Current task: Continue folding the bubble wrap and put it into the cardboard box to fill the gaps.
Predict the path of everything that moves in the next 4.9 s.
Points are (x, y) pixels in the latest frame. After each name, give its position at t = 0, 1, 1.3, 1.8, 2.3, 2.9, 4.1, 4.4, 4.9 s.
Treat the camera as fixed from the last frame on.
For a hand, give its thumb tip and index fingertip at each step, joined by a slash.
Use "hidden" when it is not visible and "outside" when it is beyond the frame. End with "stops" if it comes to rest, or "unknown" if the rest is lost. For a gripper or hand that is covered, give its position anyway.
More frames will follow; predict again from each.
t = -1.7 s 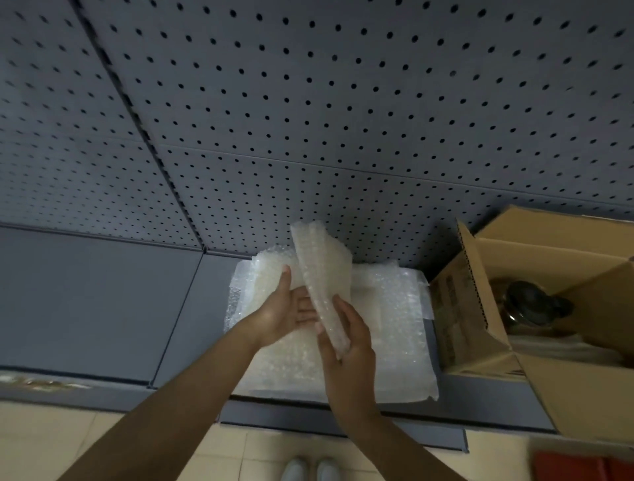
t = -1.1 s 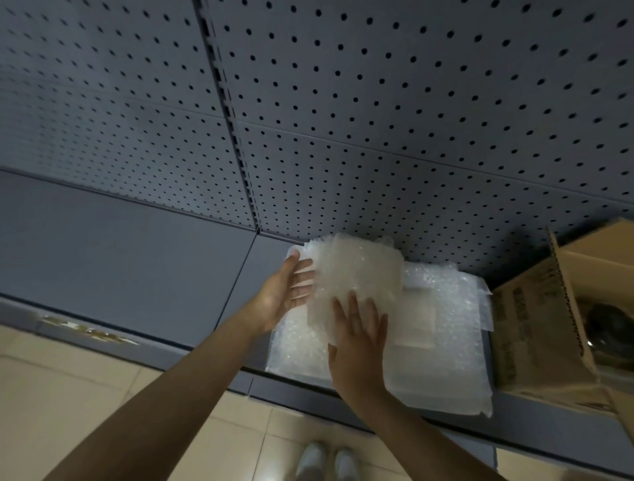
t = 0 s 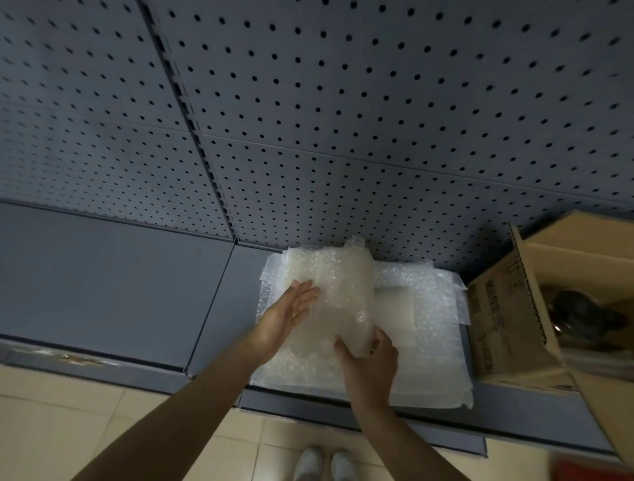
folded bubble wrap sheet: (335, 298) (305, 300) (302, 302) (298, 302) (300, 308) (313, 309) outside outside outside
left hand: (298, 282)/(315, 283) (276, 287)/(290, 296) (272, 293)/(284, 290) (279, 326)/(289, 303) (284, 327)/(289, 305) (297, 328)/(302, 302) outside outside outside
right hand: (329, 335)/(365, 324) (274, 364)/(298, 308) (268, 366)/(294, 308) (263, 374)/(294, 311) (301, 349)/(314, 331) (307, 348)/(341, 330) outside outside outside

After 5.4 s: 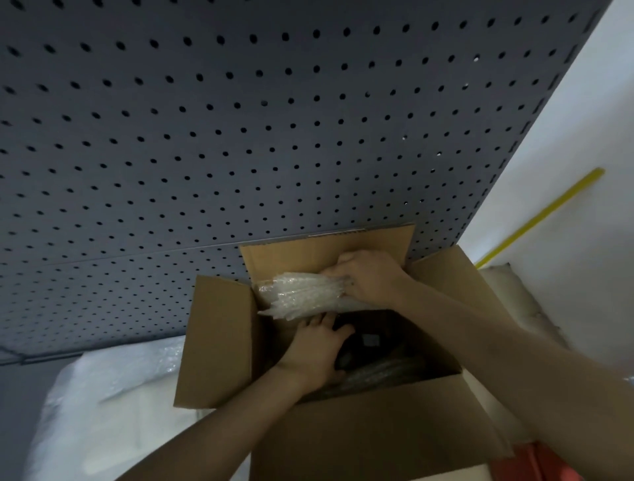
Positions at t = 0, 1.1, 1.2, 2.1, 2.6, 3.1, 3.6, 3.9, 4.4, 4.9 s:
folded bubble wrap sheet: (312, 296) (330, 310) (329, 311) (340, 313) stops
small white foam sheet: (134, 422) (134, 422) (134, 422) (134, 422) (122, 426) (29, 447) outside outside (271, 358) (265, 352)
left hand: (344, 369)/(353, 323) (301, 317)/(313, 310) (293, 319)/(308, 303) (18, 406)/(42, 382) (96, 447)/(115, 407) (31, 457)/(57, 388) outside outside (140, 329)/(150, 308) (155, 343)/(161, 325)
right hand: (337, 288)/(320, 272) (356, 317)/(344, 303) (358, 309)/(345, 300) (61, 366)/(66, 359) (150, 417)/(159, 371) (28, 410)/(48, 404) outside (8, 362)/(32, 315) (282, 330)/(303, 307) (276, 344)/(278, 337)

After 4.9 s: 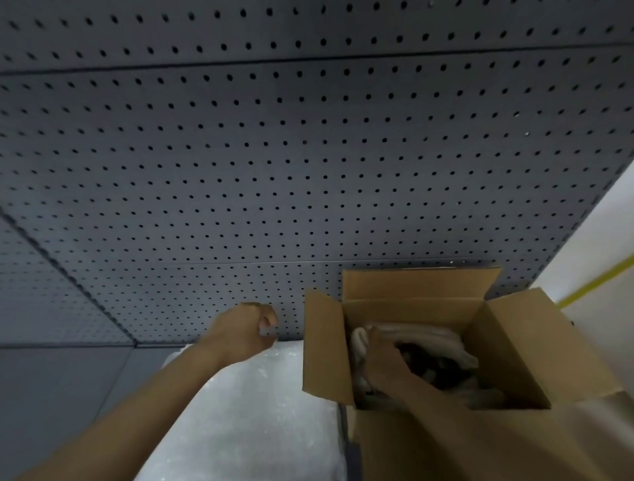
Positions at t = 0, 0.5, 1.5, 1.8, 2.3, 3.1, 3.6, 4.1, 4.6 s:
small white foam sheet: (361, 357) (353, 361) (358, 372) stops
folded bubble wrap sheet: hidden hidden hidden hidden (218, 414) (193, 416) (194, 417) (198, 419) (205, 413)
stack of bubble wrap sheets: (253, 417) (253, 417) (253, 417) (253, 417) (253, 417) (197, 420) (196, 421) (193, 430) (193, 430)
left hand: (275, 335)/(277, 322) (271, 334)/(272, 324) (228, 354)/(229, 344) (169, 352)/(174, 341) (161, 400)/(172, 384) (146, 445)/(160, 412) (161, 424)/(175, 397) (156, 421)/(158, 395) (164, 424)/(169, 395)
right hand: (364, 354)/(364, 348) (356, 351)/(354, 353) (341, 309)/(328, 311) (257, 314)/(244, 306) (224, 401)/(235, 379) (190, 411)/(217, 393) (226, 401)/(245, 394) (230, 413)/(249, 393) (250, 381)/(257, 374)

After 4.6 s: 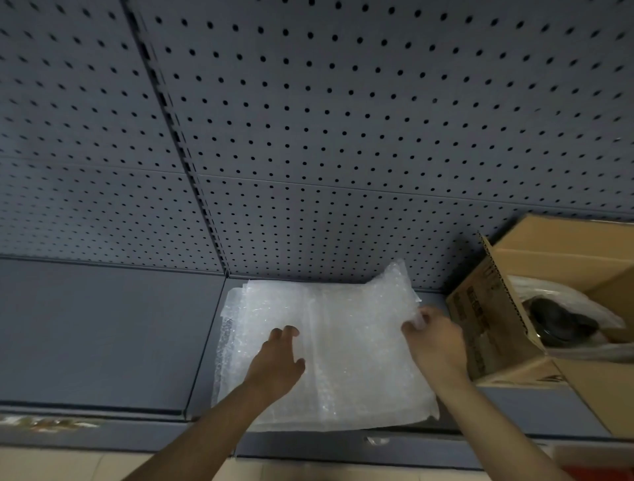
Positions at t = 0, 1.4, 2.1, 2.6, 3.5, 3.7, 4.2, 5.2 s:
folded bubble wrap sheet: (357, 347) (336, 355) (334, 345) (333, 345) (632, 285) outside outside (576, 302)
left hand: (303, 355)/(298, 327) (320, 360)/(325, 348) (314, 332)/(317, 307) (323, 321)/(324, 309) (494, 280)/(498, 256) (563, 272)/(570, 277) (588, 328)/(574, 295) (563, 344)/(553, 297)
right hand: (410, 320)/(412, 314) (355, 351)/(356, 330) (369, 311)/(358, 325) (341, 337)/(356, 294) outside outside outside/(629, 278) (599, 302)/(577, 285)

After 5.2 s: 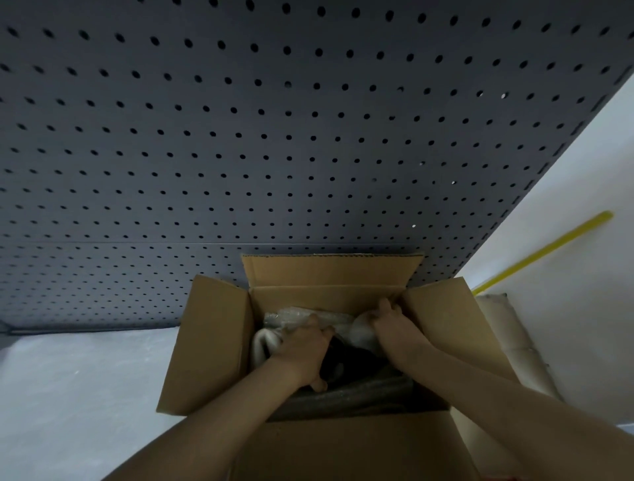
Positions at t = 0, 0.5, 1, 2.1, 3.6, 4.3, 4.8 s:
folded bubble wrap sheet: (365, 332) (369, 336) (367, 338) hidden (309, 359) stops
folded bubble wrap sheet: hidden hidden hidden outside (94, 417) outside outside
left hand: (319, 388)/(333, 331) (319, 391)/(333, 329) (320, 391)/(334, 328) (110, 347)/(125, 313) (39, 447)/(67, 410) outside outside
right hand: (380, 333)/(371, 312) (375, 335)/(373, 323) (375, 344)/(372, 321) (228, 324)/(228, 342) (128, 419)/(177, 400) outside outside/(12, 423)

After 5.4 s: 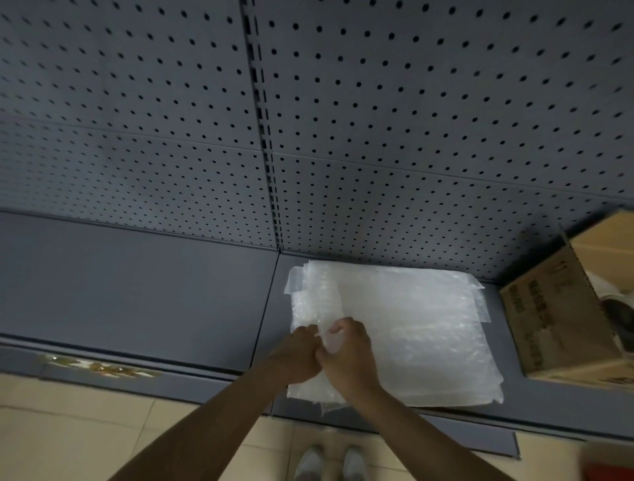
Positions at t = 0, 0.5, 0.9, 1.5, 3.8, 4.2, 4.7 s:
folded bubble wrap sheet: (322, 337) (310, 350) (307, 359) (369, 303) outside outside outside
left hand: (321, 354)/(326, 350) (297, 350)/(301, 327) (288, 351)/(296, 330) (354, 308)/(356, 282) (605, 282)/(588, 248) (592, 284)/(579, 253) (588, 284)/(581, 259)
right hand: (317, 346)/(328, 331) (318, 359)/(309, 345) (313, 351)/(318, 338) (377, 320)/(382, 280) outside outside outside

